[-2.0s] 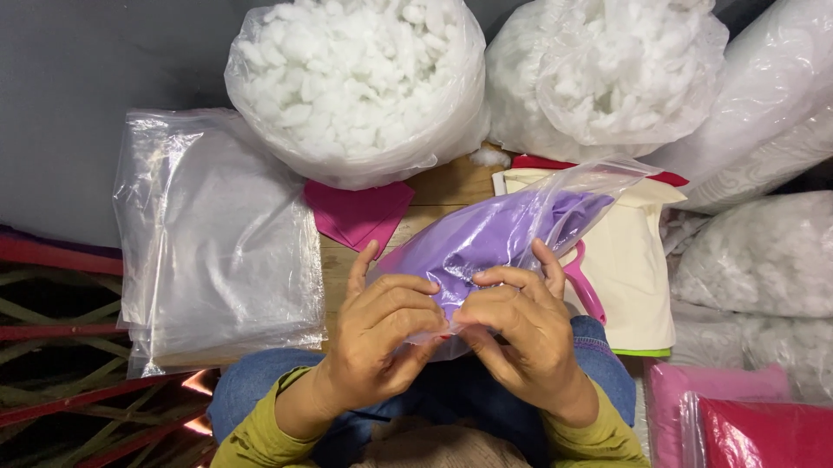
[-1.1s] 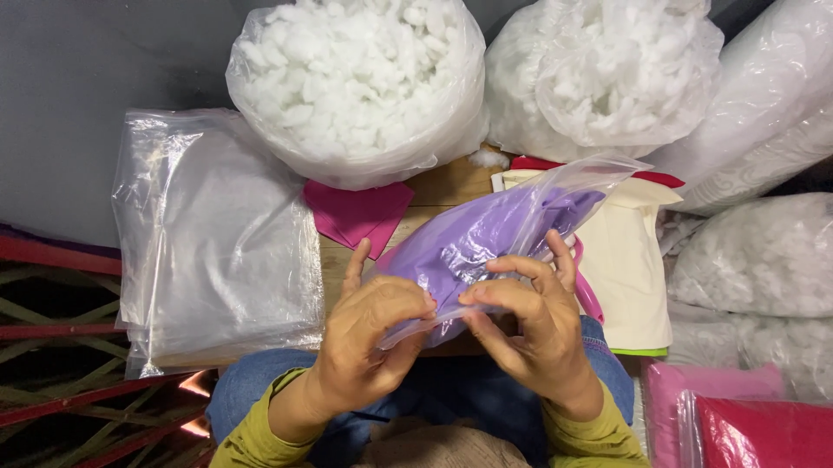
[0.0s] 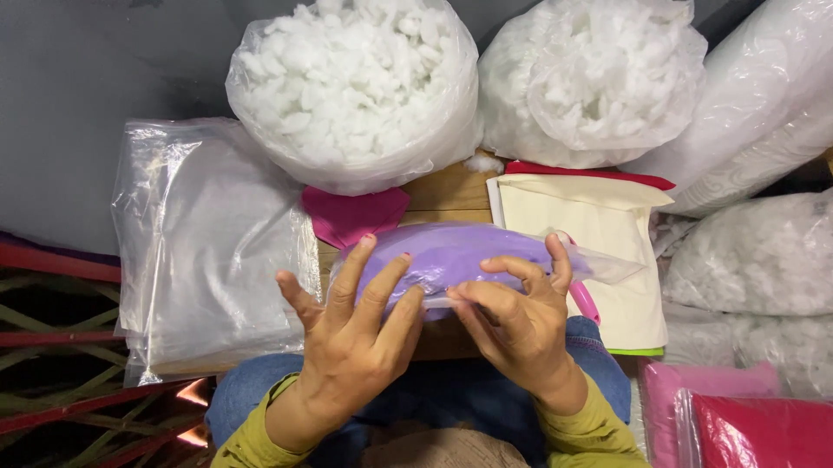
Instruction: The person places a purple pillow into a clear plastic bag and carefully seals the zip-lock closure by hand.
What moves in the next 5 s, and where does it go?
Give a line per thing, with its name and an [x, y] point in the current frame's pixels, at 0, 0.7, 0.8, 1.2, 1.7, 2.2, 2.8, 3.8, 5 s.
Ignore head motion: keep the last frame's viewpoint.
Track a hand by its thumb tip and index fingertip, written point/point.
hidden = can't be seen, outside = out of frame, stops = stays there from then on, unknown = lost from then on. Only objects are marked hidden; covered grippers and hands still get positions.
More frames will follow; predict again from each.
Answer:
purple pillow in clear zip-lock bag: [456, 264] [440, 266] [422, 269] [368, 274] [385, 274] [365, 270] [355, 289] [354, 283] [372, 276]
left hand: [414, 294]/[415, 287] [418, 293]/[418, 291] [417, 294]/[418, 293] [414, 287]/[413, 283] [405, 275]/[406, 269] [429, 289]/[414, 258] [460, 318]/[458, 315] [452, 306]/[451, 301] [434, 289]/[435, 280]
right hand: [454, 294]/[463, 288] [465, 292]/[478, 279] [462, 291]/[475, 281] [471, 281]/[477, 274] [486, 273]/[501, 259] [503, 288]/[537, 280] [490, 323]/[522, 309] [490, 316]/[523, 314] [500, 293]/[518, 294]

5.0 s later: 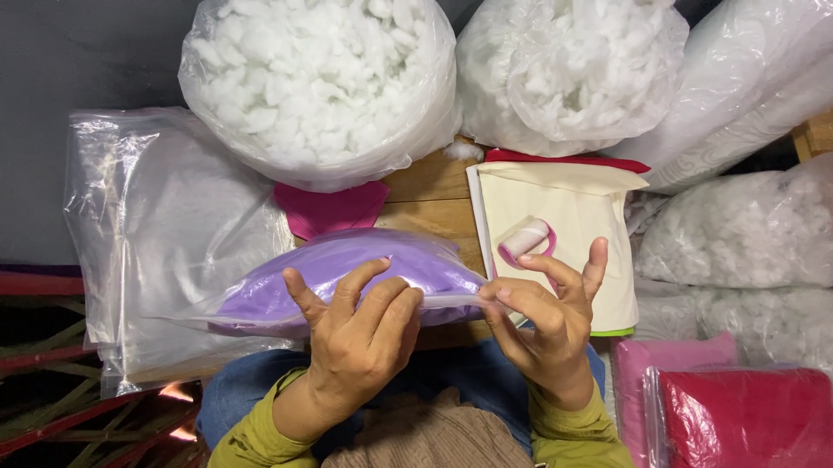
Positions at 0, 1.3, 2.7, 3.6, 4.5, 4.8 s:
purple pillow in clear zip-lock bag: [349, 281] [362, 291] [391, 299] [428, 300] [445, 289] [452, 286]
left hand: [415, 291]/[416, 282] [431, 324]/[438, 314] [417, 323]/[432, 304] [421, 324]/[438, 301] [424, 325]/[443, 301] [420, 331]/[436, 307]
right hand: [482, 291]/[502, 295] [473, 309]/[484, 315] [472, 307]/[481, 313] [462, 309]/[480, 314] [463, 306]/[474, 312] [461, 304]/[481, 305]

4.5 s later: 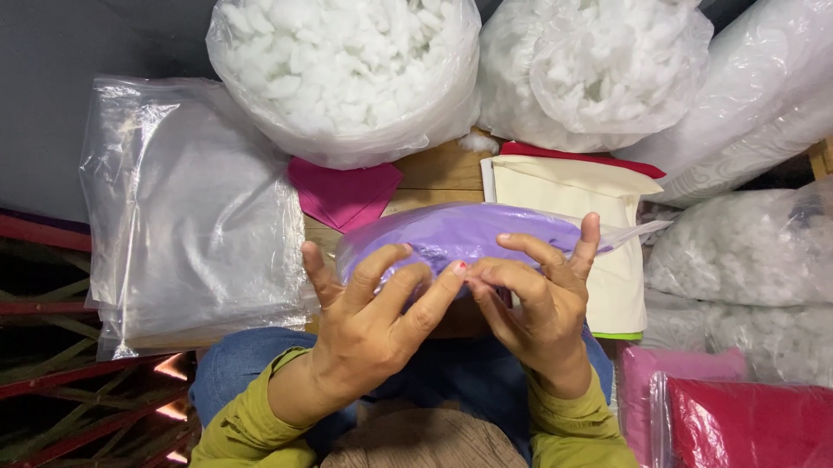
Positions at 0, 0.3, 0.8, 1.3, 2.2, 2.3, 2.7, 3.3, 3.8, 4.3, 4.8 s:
purple pillow in clear zip-lock bag: [462, 247] [469, 242] [481, 243] [489, 243] [500, 245] [501, 244] [502, 244] [502, 248] [501, 252] stops
left hand: [438, 282]/[460, 254] [434, 286]/[454, 258] [431, 290]/[443, 267] [429, 296]/[428, 279] [458, 312]/[455, 302] [458, 310]/[456, 305] [465, 316]/[463, 310] [469, 319]/[463, 314] [461, 325]/[462, 318] [460, 324]/[462, 319] [446, 314]/[448, 312]
right hand: [478, 269]/[490, 270] [475, 266]/[497, 263] [483, 267]/[507, 271] [485, 276]/[512, 280] [479, 292]/[481, 292] [469, 303]/[476, 293] [464, 306]/[474, 303] [468, 307]/[477, 302] [463, 314]/[471, 307] [463, 316]/[467, 314] [473, 301]/[473, 300]

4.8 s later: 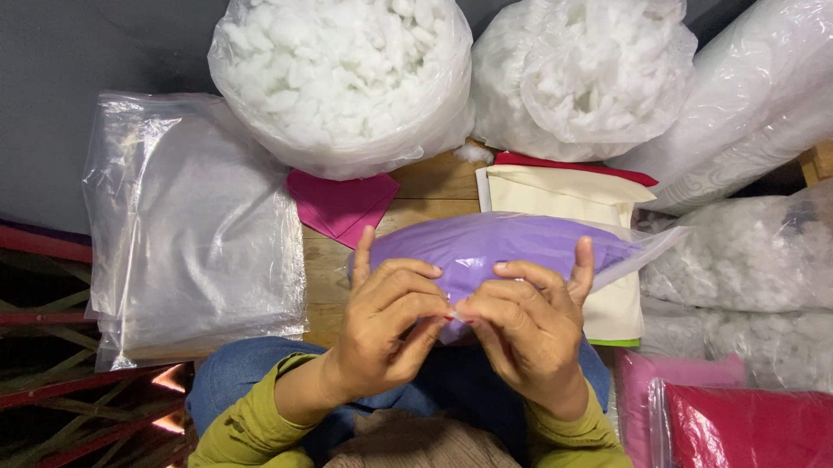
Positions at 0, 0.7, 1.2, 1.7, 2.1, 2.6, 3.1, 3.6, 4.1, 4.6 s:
purple pillow in clear zip-lock bag: [495, 260] [467, 245] [405, 239] [389, 239] [388, 267] [413, 300] [422, 262] [435, 272] [475, 357] [449, 363]
left hand: [442, 317]/[443, 314] [379, 262]/[377, 264] [435, 279]/[436, 253] [393, 248]/[397, 242] [401, 254]/[396, 254] [336, 335]/[365, 317] [369, 322]/[390, 309] [344, 313]/[368, 310] [331, 299]/[348, 307] [367, 315]/[367, 299]
right hand: [468, 303]/[468, 302] [499, 259]/[505, 257] [472, 263]/[476, 264] [540, 245]/[547, 243] [487, 305]/[523, 233] [510, 354]/[512, 341] [526, 332]/[541, 335] [546, 320]/[546, 321] [624, 321]/[633, 324] [534, 348]/[550, 338]

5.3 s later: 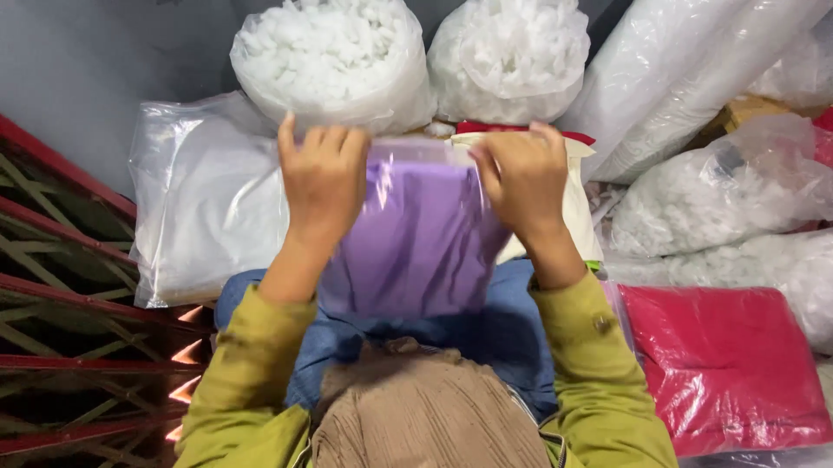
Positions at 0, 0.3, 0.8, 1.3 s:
purple pillow in clear zip-lock bag: [410, 227] [411, 203] stops
left hand: [365, 128]/[364, 133] [393, 187]/[378, 149] [408, 236]/[394, 209] [414, 189]/[400, 162]
right hand: [470, 137]/[479, 139] [431, 187]/[444, 159] [419, 234]/[426, 205] [418, 184]/[426, 157]

